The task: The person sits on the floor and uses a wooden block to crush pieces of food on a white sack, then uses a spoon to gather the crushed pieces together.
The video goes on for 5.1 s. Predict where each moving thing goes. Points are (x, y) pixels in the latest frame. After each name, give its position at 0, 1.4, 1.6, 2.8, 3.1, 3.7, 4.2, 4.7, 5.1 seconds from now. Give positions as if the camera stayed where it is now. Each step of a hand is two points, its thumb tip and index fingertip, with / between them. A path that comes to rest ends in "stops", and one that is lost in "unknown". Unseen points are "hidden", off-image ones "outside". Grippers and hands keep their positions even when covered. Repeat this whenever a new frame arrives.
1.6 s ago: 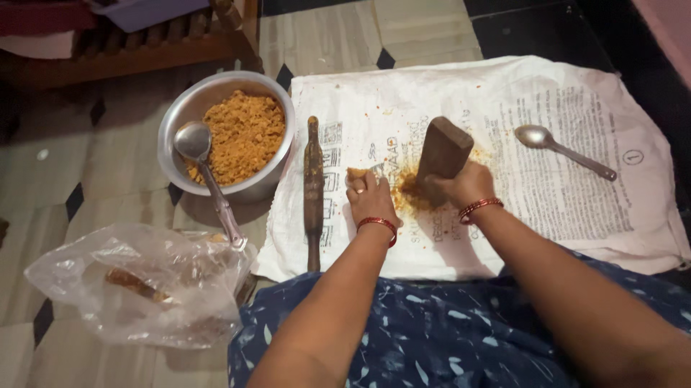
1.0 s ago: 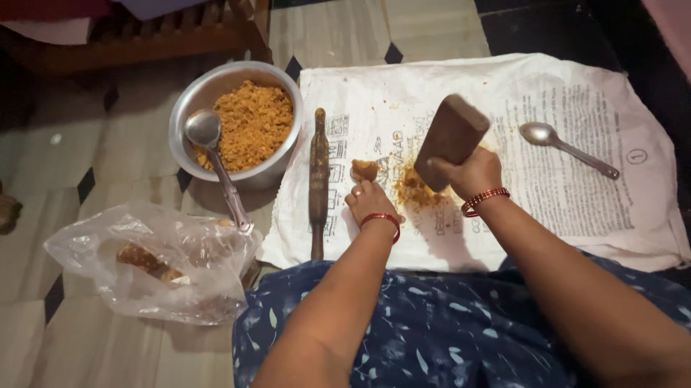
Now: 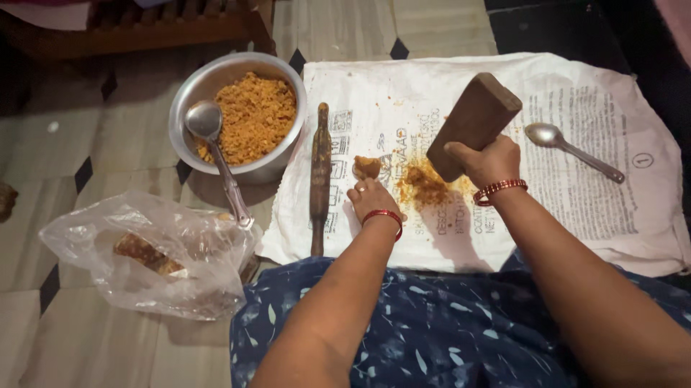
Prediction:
wooden block: (473, 125) (453, 126) (440, 153) (459, 127) (434, 153) (455, 120) (453, 128) (453, 131) (445, 141)
right hand: (447, 155)/(468, 150) (427, 157)/(443, 151) (424, 169)/(444, 159) (432, 154)/(453, 151) (424, 175)/(443, 167) (429, 148)/(450, 144) (429, 153)/(449, 146) (436, 154)/(454, 146) (432, 164)/(451, 156)

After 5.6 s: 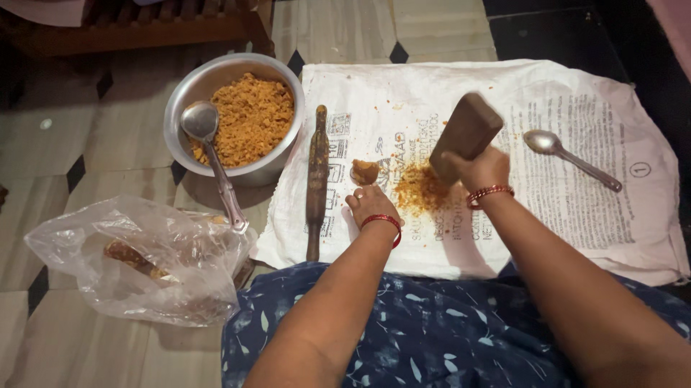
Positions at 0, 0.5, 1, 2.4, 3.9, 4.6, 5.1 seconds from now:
wooden block: (465, 137) (461, 132) (458, 132) (446, 137) (478, 135) (475, 136) (474, 149)
brown jaggery chunk: (365, 171) (365, 171) (365, 171) (365, 171) (370, 169) (401, 181) (403, 203)
left hand: (400, 226)/(368, 192) (402, 226)/(370, 190) (401, 226)/(372, 193) (396, 223)/(371, 195) (375, 177)/(358, 161) (404, 183)/(389, 175) (410, 208)/(395, 205)
right hand: (443, 159)/(465, 157) (440, 156)/(460, 152) (436, 156)/(454, 150) (433, 165)/(448, 156) (461, 161)/(481, 156) (459, 164)/(480, 157) (457, 174)/(476, 166)

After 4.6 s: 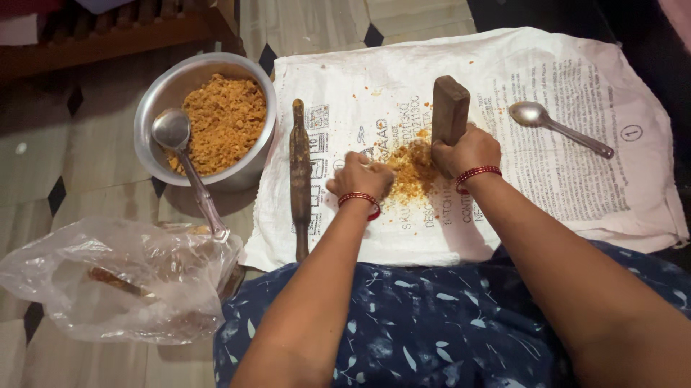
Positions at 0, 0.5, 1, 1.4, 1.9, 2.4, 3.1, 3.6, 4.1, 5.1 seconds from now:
wooden block: (449, 117) (449, 131) (457, 142) (465, 159) (473, 158) (460, 156) (444, 154) (448, 139) (440, 131) (446, 126)
brown jaggery chunk: (379, 170) (383, 192) (385, 197) (384, 200) (384, 197) (388, 186) (389, 184) (391, 188) stops
left hand: (382, 172)/(367, 165) (390, 197)/(375, 195) (363, 199)/(358, 181) (378, 215)/(382, 197) (372, 208)/(371, 186) (387, 203)/(371, 171) (392, 194)/(380, 179) (382, 195)/(378, 183) (383, 194)/(380, 183) (385, 208)/(383, 187)
right hand: (435, 147)/(456, 138) (435, 158)/(453, 148) (435, 170)/(457, 164) (441, 181)/(460, 177) (449, 180)/(465, 180) (437, 176)/(453, 177) (423, 175)/(441, 175) (415, 161)/(432, 151) (403, 157)/(422, 140) (409, 156)/(422, 142)

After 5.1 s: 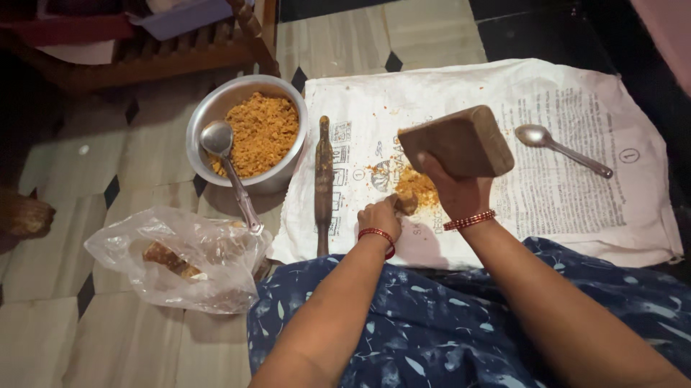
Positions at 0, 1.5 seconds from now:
wooden block: (456, 144) (440, 155)

